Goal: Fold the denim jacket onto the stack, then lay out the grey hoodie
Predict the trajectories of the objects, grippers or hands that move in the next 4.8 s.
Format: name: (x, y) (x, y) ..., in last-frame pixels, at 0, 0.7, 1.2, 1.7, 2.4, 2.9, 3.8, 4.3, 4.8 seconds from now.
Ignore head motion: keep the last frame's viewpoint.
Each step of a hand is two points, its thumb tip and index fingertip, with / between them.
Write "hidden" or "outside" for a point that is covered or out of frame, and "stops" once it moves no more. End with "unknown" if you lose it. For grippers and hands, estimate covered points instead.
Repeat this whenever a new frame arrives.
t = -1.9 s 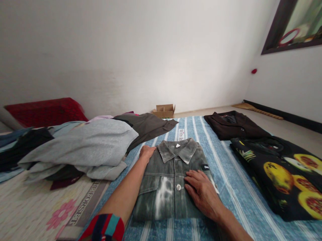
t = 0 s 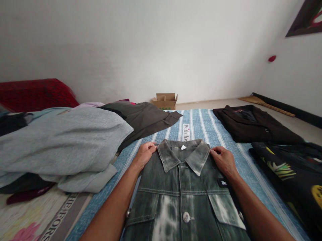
grey-green washed denim jacket: (183, 196) (185, 197) (185, 198) (185, 198) (185, 197) (186, 196) (185, 192) (188, 199) (189, 201)
left hand: (156, 147)/(155, 152) (158, 147)/(156, 151) (159, 146)/(157, 151) (159, 146)/(158, 151) (159, 146)/(158, 151) (159, 147)/(158, 152) (154, 154)/(149, 156) (150, 185)/(144, 188) (173, 201)/(171, 192)
right hand: (211, 149)/(210, 154) (211, 149)/(210, 147) (211, 148)/(208, 150) (211, 147)/(208, 149) (211, 148)/(209, 149) (211, 148)/(209, 149) (224, 162)/(221, 162) (224, 179)/(224, 178) (238, 199)/(233, 193)

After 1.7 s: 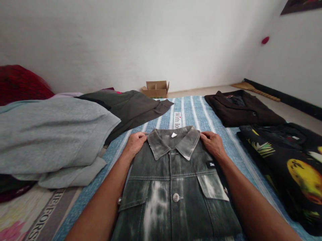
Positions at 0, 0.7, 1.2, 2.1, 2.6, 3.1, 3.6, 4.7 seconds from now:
left hand: (148, 137)/(147, 141) (148, 137)/(148, 141) (148, 137)/(147, 142) (142, 145)/(138, 147) (138, 175)/(134, 179) (161, 188)/(159, 179) (211, 198)/(210, 184) unknown
right hand: (201, 134)/(197, 136) (200, 134)/(199, 136) (200, 134)/(199, 136) (212, 147)/(209, 147) (212, 162)/(212, 161) (222, 178)/(219, 174) (220, 187)/(218, 180) (208, 173)/(213, 182)

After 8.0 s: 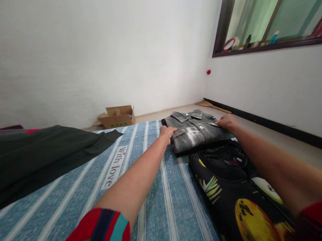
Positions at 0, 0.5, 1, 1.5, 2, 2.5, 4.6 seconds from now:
grey-green washed denim jacket: (198, 129) (195, 131) (196, 135) stops
left hand: (178, 129)/(174, 128) (180, 135)/(177, 135) (175, 161)/(172, 155) outside outside outside unknown
right hand: (214, 123)/(217, 122) (190, 132)/(194, 127) unknown

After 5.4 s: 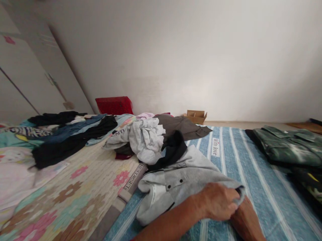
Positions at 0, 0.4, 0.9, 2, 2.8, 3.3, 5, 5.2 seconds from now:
grey hoodie with black sleeves: (184, 177) (193, 183) (188, 185) (187, 184) (201, 179) (209, 179) (220, 149) (215, 163)
left hand: (238, 207)/(249, 214) (186, 170)/(190, 166) (166, 165)/(165, 168) (163, 175)/(164, 162) (170, 169)/(170, 169) (173, 176)/(183, 165) (197, 114)/(194, 110) (196, 138)/(192, 135)
right hand: (225, 200)/(221, 199) (222, 199)/(218, 191) (231, 200)/(227, 197) (197, 217)/(187, 212) (236, 187)/(232, 181) (240, 185)/(238, 181) (258, 140)/(258, 137) (246, 161)/(246, 163)

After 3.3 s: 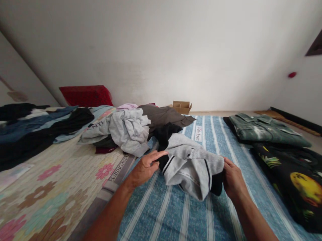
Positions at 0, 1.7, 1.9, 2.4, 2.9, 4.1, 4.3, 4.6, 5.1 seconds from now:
grey hoodie with black sleeves: (190, 161) (200, 135) (196, 149) (195, 150) (201, 159) (187, 160) (188, 160) (192, 159) (192, 154)
left hand: (158, 163)/(168, 152) (179, 104)/(177, 100) (180, 127)/(176, 125) (182, 146)/(179, 145) (178, 155)/(176, 156) (176, 140)/(174, 141) (180, 130)/(175, 133) (188, 128)/(184, 129) (183, 119)/(182, 117)
right hand: (215, 162)/(214, 159) (230, 125)/(230, 123) (220, 143)/(221, 145) unknown

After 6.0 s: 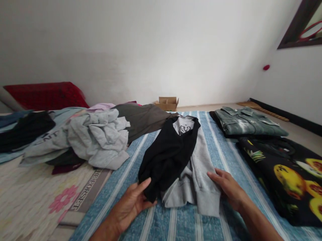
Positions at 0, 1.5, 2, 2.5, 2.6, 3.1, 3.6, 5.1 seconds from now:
grey hoodie with black sleeves: (181, 161) (178, 166) (183, 159) (188, 165) (188, 165) (192, 164) (192, 165) (187, 162)
left hand: (152, 179)/(154, 179) (149, 173)/(141, 189) (111, 114)/(111, 114) (156, 152)/(150, 143) (156, 156)/(151, 147) (166, 185)/(160, 169) (154, 189)/(157, 182) (144, 186)/(140, 190)
right hand: (206, 173)/(204, 172) (186, 169)/(178, 168) (262, 122)/(262, 122) (220, 150)/(223, 144) (220, 155)/(223, 149) (224, 167)/(225, 165) (231, 172)/(230, 169) (197, 216)/(199, 222)

